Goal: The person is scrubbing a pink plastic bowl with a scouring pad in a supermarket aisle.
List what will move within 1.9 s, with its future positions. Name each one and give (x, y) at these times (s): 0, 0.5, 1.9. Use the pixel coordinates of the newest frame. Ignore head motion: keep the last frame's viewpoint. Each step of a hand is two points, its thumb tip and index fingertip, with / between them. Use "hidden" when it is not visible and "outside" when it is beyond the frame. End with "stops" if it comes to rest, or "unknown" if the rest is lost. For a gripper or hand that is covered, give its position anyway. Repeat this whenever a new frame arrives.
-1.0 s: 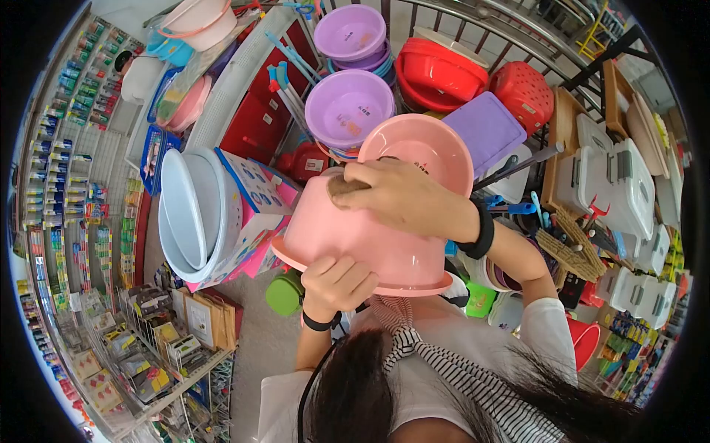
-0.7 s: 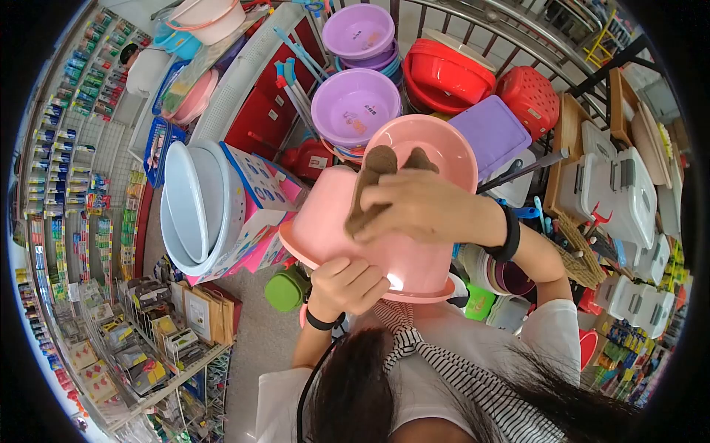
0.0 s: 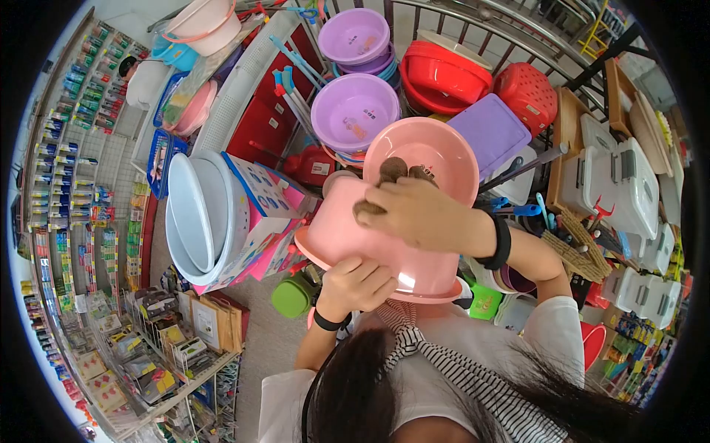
pink plastic basin: (377, 241) (380, 239) (361, 199)
left hand: (381, 280)/(378, 283) (379, 273)/(377, 274) (328, 240)/(321, 248)
right hand: (392, 224)/(376, 222) (392, 218)/(376, 214) (425, 207)/(426, 197)

